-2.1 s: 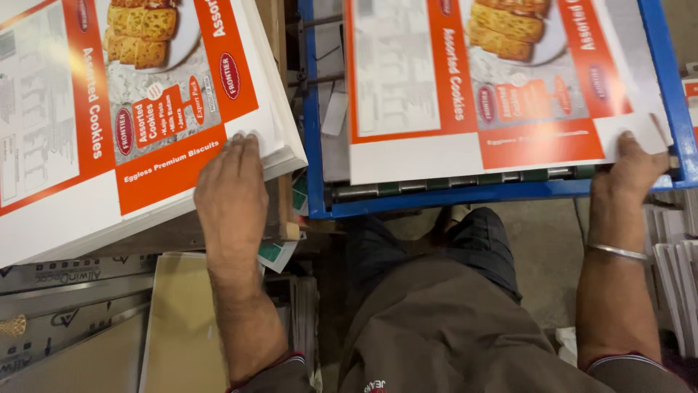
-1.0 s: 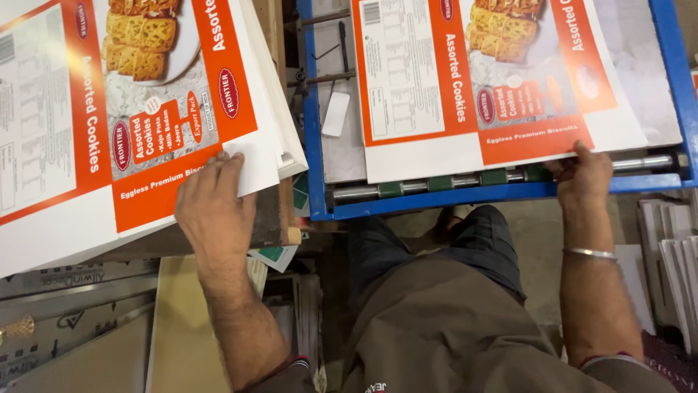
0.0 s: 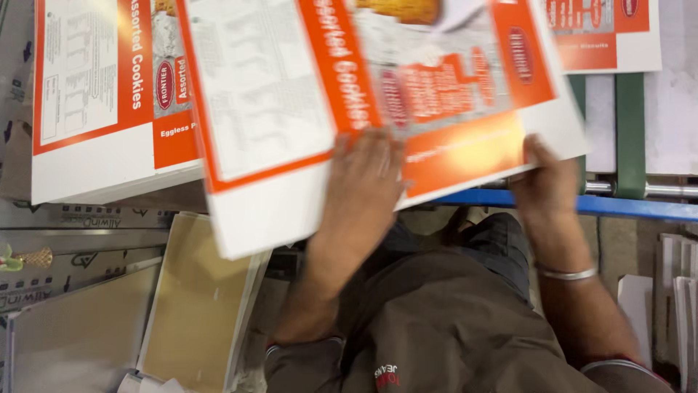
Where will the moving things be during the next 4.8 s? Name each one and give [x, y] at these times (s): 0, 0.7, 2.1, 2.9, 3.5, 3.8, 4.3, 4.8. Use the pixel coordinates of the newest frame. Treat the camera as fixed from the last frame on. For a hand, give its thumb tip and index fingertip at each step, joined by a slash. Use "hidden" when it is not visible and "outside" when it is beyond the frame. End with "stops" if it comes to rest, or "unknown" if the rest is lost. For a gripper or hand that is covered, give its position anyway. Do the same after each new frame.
orange and white cookie box sheet: [349, 44] [528, 85] [523, 2] hidden hidden hidden hidden hidden
orange and white cookie box sheet: [136, 38] [157, 23] [158, 18] [528, 26] [511, 90] [510, 59] [507, 22] [517, 3]
orange and white cookie box sheet: hidden hidden hidden [148, 17] [156, 11] [156, 19] [150, 11] [209, 17]
left hand: [407, 186]/[397, 142] [284, 136]/[280, 111] [236, 132]/[230, 88] [302, 118]/[278, 86] [287, 128]/[280, 106] [281, 126]/[277, 109] [284, 138]/[278, 110] [346, 152]/[341, 115]
right hand: [532, 138]/[534, 112] [650, 208]/[677, 185] [527, 153]/[513, 139] [662, 149]/[697, 128] [651, 209]/[677, 188] [653, 154]/[680, 142] [626, 106]/[612, 103] [493, 154]/[471, 137]

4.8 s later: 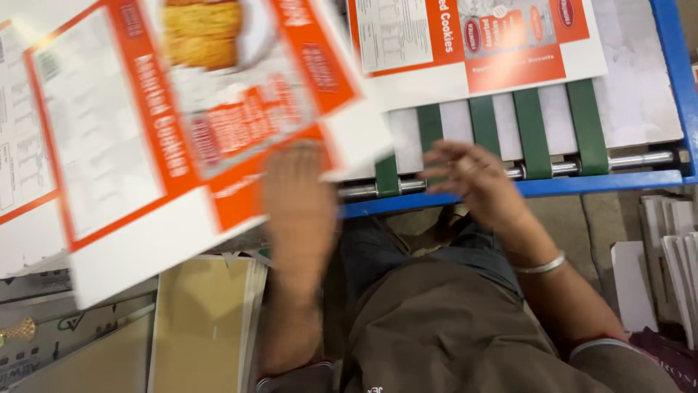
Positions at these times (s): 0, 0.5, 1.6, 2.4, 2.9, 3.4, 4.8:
orange and white cookie box sheet: [169, 71] [449, 36] outside outside outside outside hidden
orange and white cookie box sheet: [22, 136] [22, 136] outside hidden hidden outside outside
left hand: [322, 183]/[312, 148] [302, 163]/[265, 125] [257, 139]/[232, 113] unknown
right hand: [466, 167]/[444, 151] [594, 128]/[616, 102] [603, 127]/[611, 112] outside outside outside [571, 78]/[586, 74]

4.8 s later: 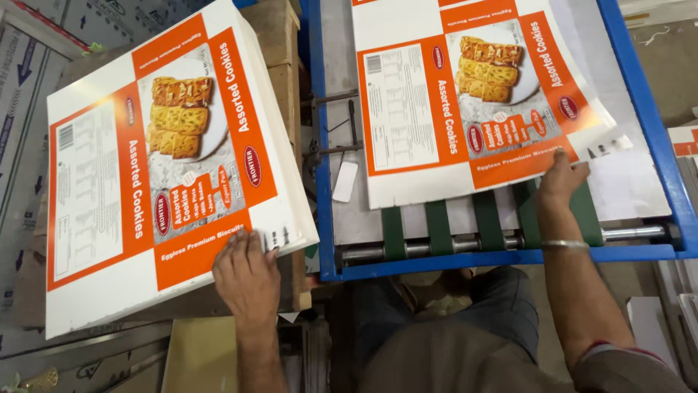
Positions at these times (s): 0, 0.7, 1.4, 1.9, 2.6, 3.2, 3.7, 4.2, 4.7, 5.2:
orange and white cookie box sheet: [458, 85] [413, 182] [413, 182] [413, 182] hidden hidden hidden hidden hidden hidden
orange and white cookie box sheet: [147, 147] [122, 211] [402, 161] [446, 151] [430, 164] [430, 164] [430, 164] hidden hidden hidden
orange and white cookie box sheet: hidden hidden [141, 165] [141, 165] [141, 165] [126, 177] [315, 157] [451, 157] [440, 131] [414, 207]
left hand: [271, 245]/[252, 233] [204, 261]/[196, 255] [320, 277]/[281, 239] [277, 248]/[256, 222] [278, 255]/[257, 228] [199, 255]/[193, 236] [365, 281]/[339, 244] [259, 251]/[241, 231] [265, 259]/[247, 238] [241, 266]/[231, 238]
right hand: [560, 144]/[573, 139] [450, 239]/[439, 229] [559, 207]/[571, 193] [605, 205]/[622, 200] [533, 194]/[522, 193] [470, 229]/[452, 228] [499, 200]/[506, 180] [613, 213]/[639, 202] [589, 150]/[606, 151] [521, 206]/[513, 200]

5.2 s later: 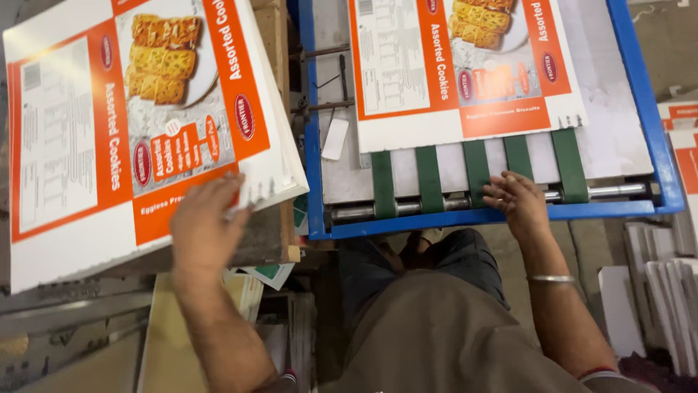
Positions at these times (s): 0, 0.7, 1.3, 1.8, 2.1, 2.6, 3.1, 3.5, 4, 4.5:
orange and white cookie box sheet: [126, 96] [305, 82] [464, 106] [455, 84] [453, 57] [480, 32] [480, 32] hidden hidden hidden
orange and white cookie box sheet: hidden [124, 103] [106, 103] [124, 97] [121, 98] [122, 99] [291, 58] [451, 71] [463, 107] [455, 63]
orange and white cookie box sheet: hidden hidden hidden hidden hidden hidden [114, 93] [114, 93] [127, 86] [127, 89]
left hand: [237, 203]/[228, 173] [385, 229]/[359, 185] [253, 188]/[241, 170] [258, 197]/[248, 176] [260, 201]/[248, 177] [195, 188]/[187, 166] [382, 224]/[365, 184] [265, 190]/[248, 162] [259, 191]/[252, 169] [261, 196]/[247, 173]
right hand: [511, 176]/[504, 171] [494, 163]/[497, 139] [601, 196]/[627, 185] [584, 153]/[606, 149] [540, 152]/[538, 148] [502, 174]/[493, 165] [466, 163]/[467, 143] [588, 153]/[609, 132] [603, 197]/[627, 182] [553, 151]/[553, 145]

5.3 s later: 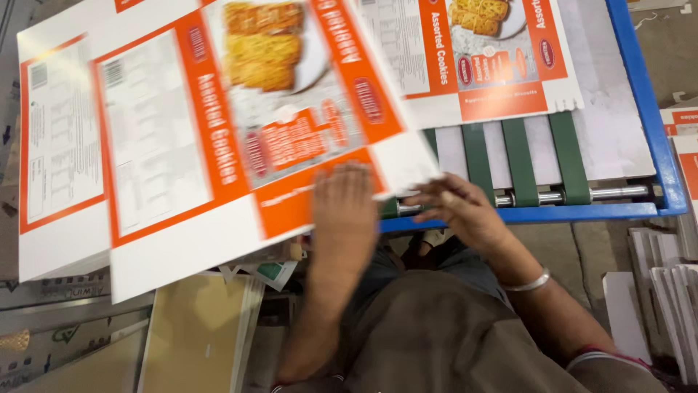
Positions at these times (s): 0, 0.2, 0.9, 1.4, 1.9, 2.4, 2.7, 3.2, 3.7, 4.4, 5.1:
orange and white cookie box sheet: [227, 87] [280, 75] [473, 96] [469, 84] [463, 28] [463, 28] [463, 28] hidden hidden hidden hidden
orange and white cookie box sheet: [71, 126] [71, 126] [71, 126] [147, 73] [145, 69] [211, 76] [306, 50] [470, 81] [461, 95] [458, 28] [458, 28]
orange and white cookie box sheet: hidden hidden hidden hidden hidden [136, 68] [136, 68] [136, 68] [137, 66] [137, 71] [279, 68]
left hand: [365, 200]/[359, 169] [415, 229]/[398, 184] [276, 170]/[264, 146] [276, 172]/[268, 155] [274, 186]/[264, 157] [357, 188]/[349, 155] [397, 219]/[376, 174] [274, 167]/[256, 139] [261, 171]/[255, 153] [264, 190]/[254, 160] [411, 223]/[398, 180]
right hand: [448, 190]/[429, 177] [459, 173]/[453, 155] [606, 194]/[631, 181] [604, 173]/[630, 163] [542, 163]/[533, 158] [451, 183]/[432, 168] [483, 160]/[480, 142] [614, 176]/[636, 162] [614, 203]/[631, 184] [545, 171]/[536, 166] [455, 173]/[451, 152]

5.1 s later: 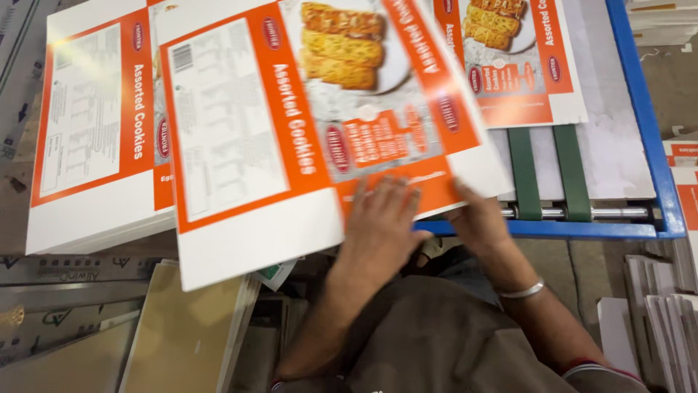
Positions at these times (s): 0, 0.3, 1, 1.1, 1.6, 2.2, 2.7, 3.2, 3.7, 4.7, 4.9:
orange and white cookie box sheet: [303, 74] [434, 56] [462, 119] [465, 110] [475, 68] [497, 32] [497, 32] hidden hidden hidden hidden
orange and white cookie box sheet: [149, 76] [149, 76] [156, 69] [163, 66] [173, 57] [213, 59] [400, 58] [477, 99] [468, 103] [468, 36] [468, 36]
orange and white cookie box sheet: hidden hidden hidden hidden hidden [76, 95] [76, 95] [148, 63] [163, 62] [163, 66] [263, 67]
left hand: [418, 229]/[406, 187] [319, 181]/[287, 145] [284, 165]/[270, 139] [284, 164]/[273, 139] [286, 177]/[277, 147] [323, 179]/[321, 146] [361, 214]/[343, 177] [268, 167]/[261, 150] [266, 179]/[259, 150] [240, 168]/[235, 143] [400, 203]/[396, 169]
right hand: [461, 182]/[457, 162] [562, 160]/[574, 146] [598, 216]/[615, 200] [597, 204]/[614, 190] [564, 163]/[562, 156] [482, 182]/[464, 167] [548, 161]/[556, 138] [608, 197]/[628, 173] [606, 191]/[625, 171] [484, 187]/[470, 174] [435, 190]/[421, 170]

